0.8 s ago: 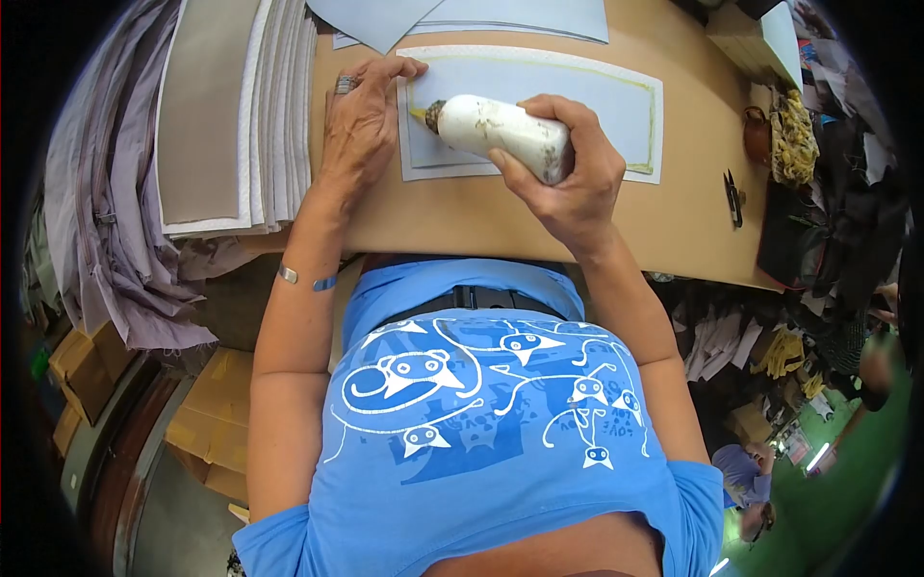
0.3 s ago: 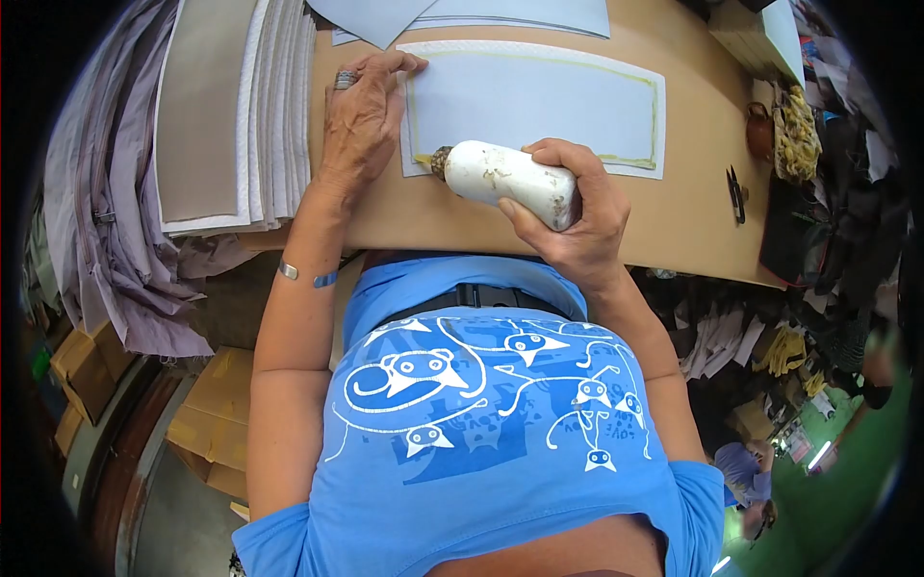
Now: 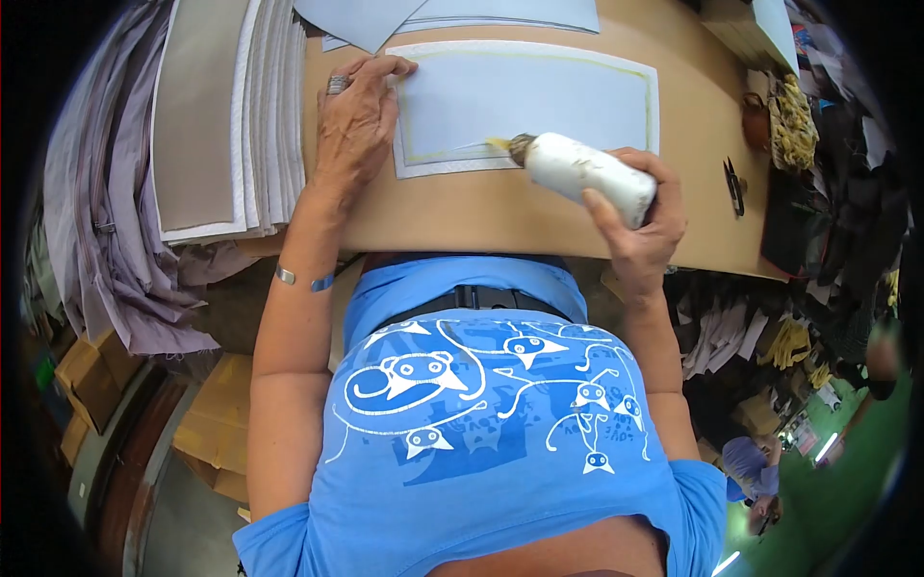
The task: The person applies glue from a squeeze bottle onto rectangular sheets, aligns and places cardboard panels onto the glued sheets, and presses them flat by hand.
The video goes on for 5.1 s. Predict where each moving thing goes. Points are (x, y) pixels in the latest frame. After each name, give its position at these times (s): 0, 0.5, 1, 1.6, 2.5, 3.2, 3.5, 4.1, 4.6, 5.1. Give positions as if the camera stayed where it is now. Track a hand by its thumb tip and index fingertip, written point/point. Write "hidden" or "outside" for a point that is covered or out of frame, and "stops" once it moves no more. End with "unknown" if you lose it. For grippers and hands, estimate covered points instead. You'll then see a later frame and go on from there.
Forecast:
white glue squeeze bottle: (582, 173) (635, 162) (672, 171) (725, 191) stops
grey-brown panel with pale blue back: (525, 104) (528, 110) (530, 123) (533, 122) (535, 120) (546, 127) (558, 102) (530, 108) stops
left hand: (386, 91)/(406, 64) (380, 90)/(401, 65) (388, 90)/(411, 61) (373, 129)/(366, 100) (379, 139)/(365, 102) (379, 116)/(377, 100) (398, 98)/(364, 75) (398, 89)/(370, 64) (398, 91)/(372, 70) (398, 91)/(373, 74)
right hand: (585, 191)/(623, 157) (633, 177)/(676, 159) (677, 188)/(703, 173) (717, 203)/(751, 207) (650, 176)/(663, 153) (700, 150)/(711, 144) (713, 114)/(728, 98) (657, 96)/(664, 78) (650, 94)/(660, 78) (654, 93)/(671, 79)

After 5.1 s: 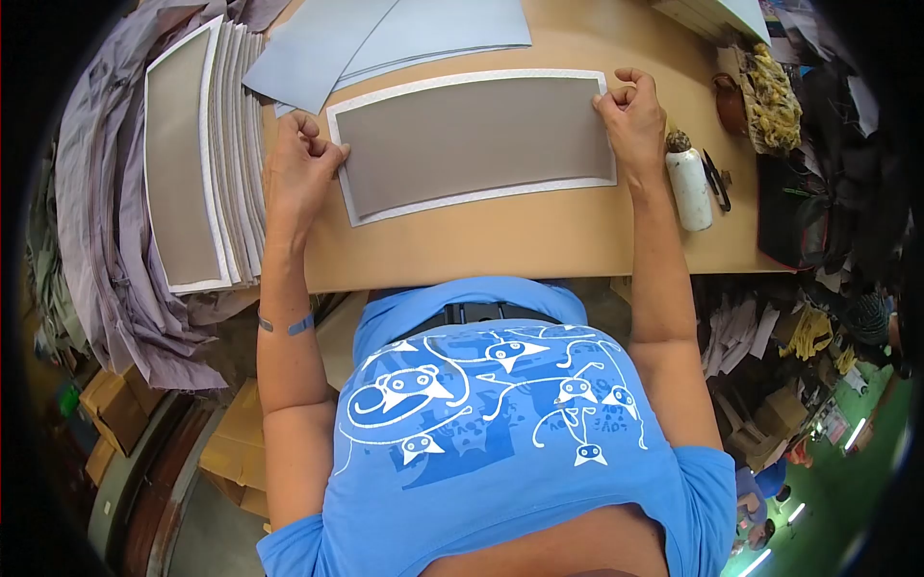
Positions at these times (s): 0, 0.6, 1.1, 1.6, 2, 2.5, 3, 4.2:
left hand: (341, 147)/(317, 136) (344, 147)/(318, 134) (344, 147)/(318, 135) (346, 146)/(321, 138) (376, 150)/(358, 115) (443, 176)/(432, 110) (445, 177)/(434, 111) unknown
right hand: (601, 96)/(619, 76) (600, 97)/(618, 76) (600, 96)/(615, 77) (599, 96)/(615, 77) (599, 96)/(615, 77) (601, 97)/(618, 79) (540, 103)/(561, 65) (410, 172)/(423, 101)

